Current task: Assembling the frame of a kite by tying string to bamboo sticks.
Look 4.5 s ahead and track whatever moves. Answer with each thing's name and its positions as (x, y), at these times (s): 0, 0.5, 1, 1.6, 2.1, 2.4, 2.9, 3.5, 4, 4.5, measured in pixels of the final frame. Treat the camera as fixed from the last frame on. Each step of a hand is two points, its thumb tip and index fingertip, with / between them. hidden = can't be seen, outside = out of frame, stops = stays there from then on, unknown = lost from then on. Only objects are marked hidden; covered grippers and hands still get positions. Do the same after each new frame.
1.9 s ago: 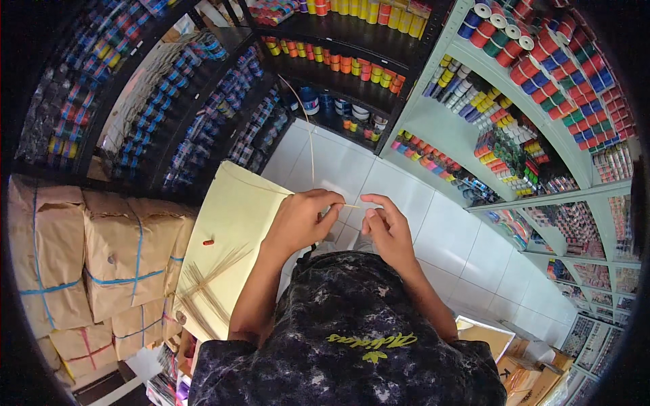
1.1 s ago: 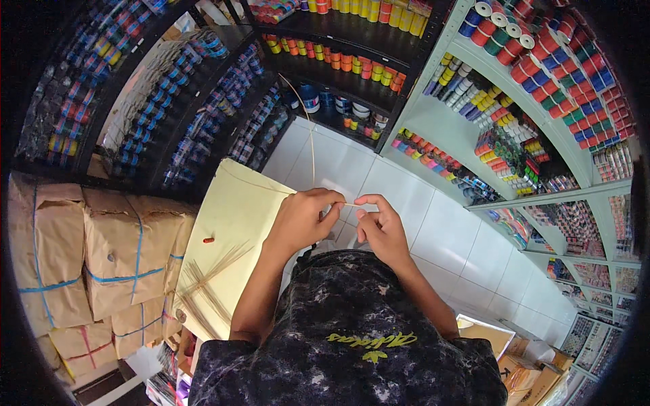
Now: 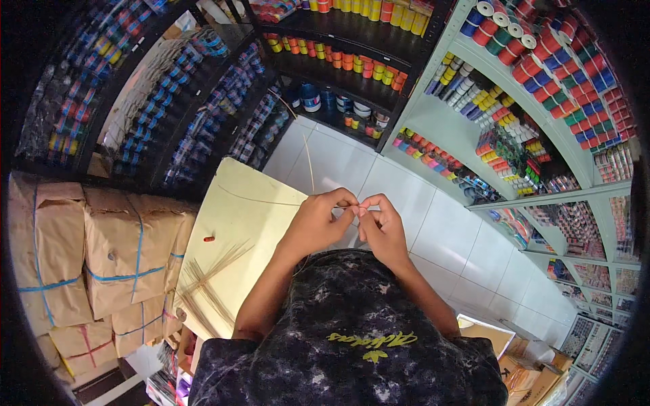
crossed bamboo stick kite frame: (315, 205) (314, 196) (314, 197) (315, 196) (311, 194) (311, 193) (311, 193) (311, 193) (308, 194) (305, 195)

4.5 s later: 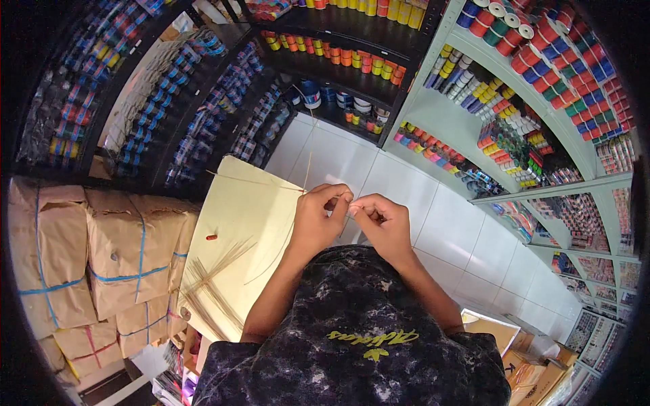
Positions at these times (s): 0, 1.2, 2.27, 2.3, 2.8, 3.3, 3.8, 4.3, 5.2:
crossed bamboo stick kite frame: (305, 190) (306, 196) (300, 197) (300, 197) (295, 199) (299, 198) (295, 197) (296, 195) (298, 192)
left hand: (347, 197)/(348, 194) (351, 203)/(352, 200) (346, 204)/(347, 205) (346, 204)/(346, 205) (342, 197)/(342, 198) (345, 202)/(346, 206) (341, 197)/(341, 200) (342, 199)/(339, 206) (340, 191)/(344, 198)

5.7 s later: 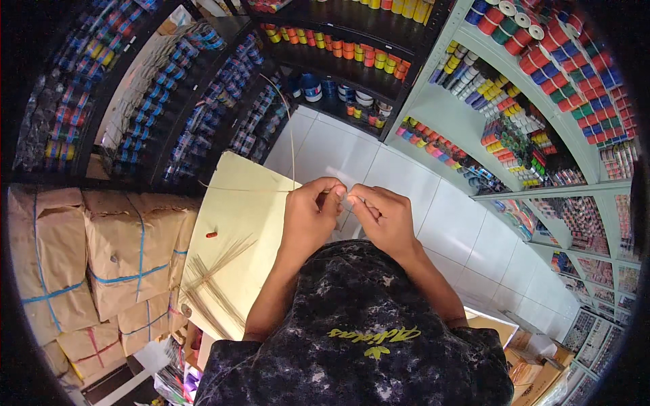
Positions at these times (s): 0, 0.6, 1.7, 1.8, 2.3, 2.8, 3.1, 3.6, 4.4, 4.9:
left hand: (342, 189)/(341, 191) (340, 201)/(345, 202) (340, 200)/(340, 199) (343, 200)/(344, 200) (338, 197)/(341, 196) (343, 197)/(345, 197) (349, 202)/(352, 198) (348, 203)/(354, 190) stops
right hand: (355, 201)/(353, 194) (354, 205)/(352, 202) (370, 203)/(367, 167) (356, 207)/(350, 182) (352, 203)/(350, 205) (352, 201)/(347, 201) (355, 199)/(350, 201) (355, 201)/(349, 203) (357, 205)/(353, 208) (350, 215)/(348, 218)

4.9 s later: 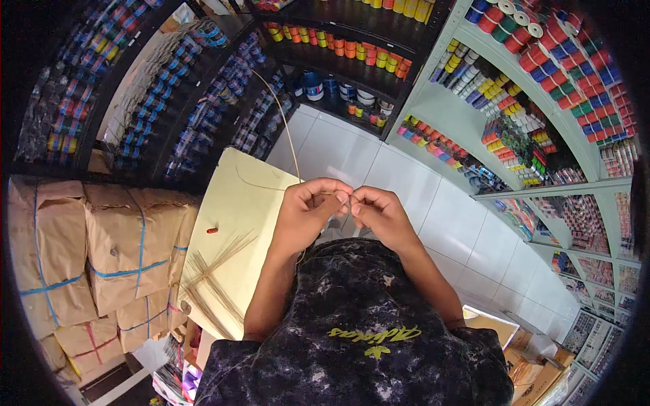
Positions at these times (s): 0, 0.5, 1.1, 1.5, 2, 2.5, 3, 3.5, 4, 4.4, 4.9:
crossed bamboo stick kite frame: (301, 190) (298, 192) (296, 193) (298, 196) (302, 194) (307, 191) (305, 191) (303, 191) (309, 195) (308, 192) (320, 189)
left hand: (345, 195)/(349, 192) (341, 198)/(346, 193) (342, 193)/(344, 190) (344, 194)/(348, 190) (349, 198)/(351, 192) (353, 202)/(360, 189) (352, 204)/(357, 195) (347, 198)/(352, 193) (352, 207)/(356, 202) (340, 205)/(341, 192) (338, 203)/(341, 187)
right hand: (352, 208)/(349, 211) (358, 203)/(358, 206) (356, 198)/(354, 203) (352, 199)/(349, 201) (356, 197)/(354, 199) (358, 199)/(355, 204) (360, 200)/(355, 204) (360, 201)/(359, 209) (358, 201)/(357, 210) (367, 192)/(359, 187) (350, 212)/(350, 216)

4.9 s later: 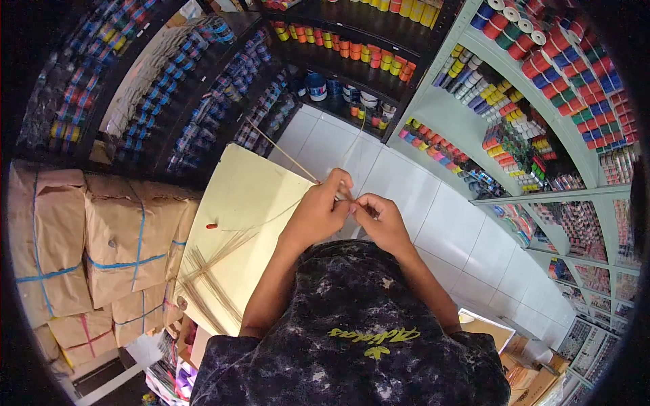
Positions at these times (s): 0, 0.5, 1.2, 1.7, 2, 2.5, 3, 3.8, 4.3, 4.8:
crossed bamboo stick kite frame: (323, 186) (326, 182) (317, 190) (316, 194) (317, 193) (318, 191) (319, 190) (339, 171) (334, 166) (334, 158)
left hand: (341, 200)/(344, 185) (255, 132)/(259, 132) (248, 128)/(250, 122) (248, 137)/(250, 132) (249, 138)/(250, 133) (247, 134)/(255, 133) (238, 133)/(255, 140) (230, 163)/(232, 158) (273, 193)/(276, 189) (292, 199)/(296, 195)
right hand: (352, 210)/(352, 214) (358, 209)/(359, 212) (349, 217)/(353, 218) (347, 219)/(351, 220) (349, 218)/(353, 218) (351, 214)/(354, 216) (351, 213)/(353, 216) (359, 190)/(360, 199) (353, 184)/(353, 194) (348, 181)/(348, 191)

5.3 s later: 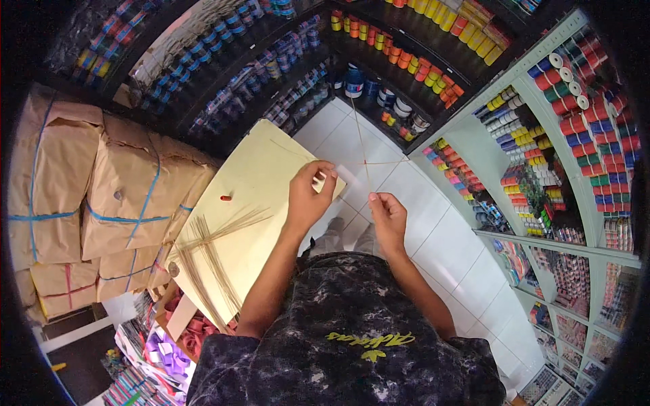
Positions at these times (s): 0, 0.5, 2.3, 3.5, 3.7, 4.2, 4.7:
crossed bamboo stick kite frame: (365, 162) (354, 164) (342, 171) (341, 181) (341, 184) stops
left hand: (333, 174)/(331, 170) (326, 172)/(325, 160) (344, 168)/(342, 171) (309, 135)/(315, 124) (308, 138)/(315, 127) (308, 142)/(315, 131) (318, 143)/(323, 131)
right hand: (373, 195)/(370, 202) (365, 202)/(366, 206) (362, 211)/(365, 206) (361, 213)/(362, 215) (361, 215)/(362, 216) (360, 218)/(361, 219) (364, 219)/(365, 220)

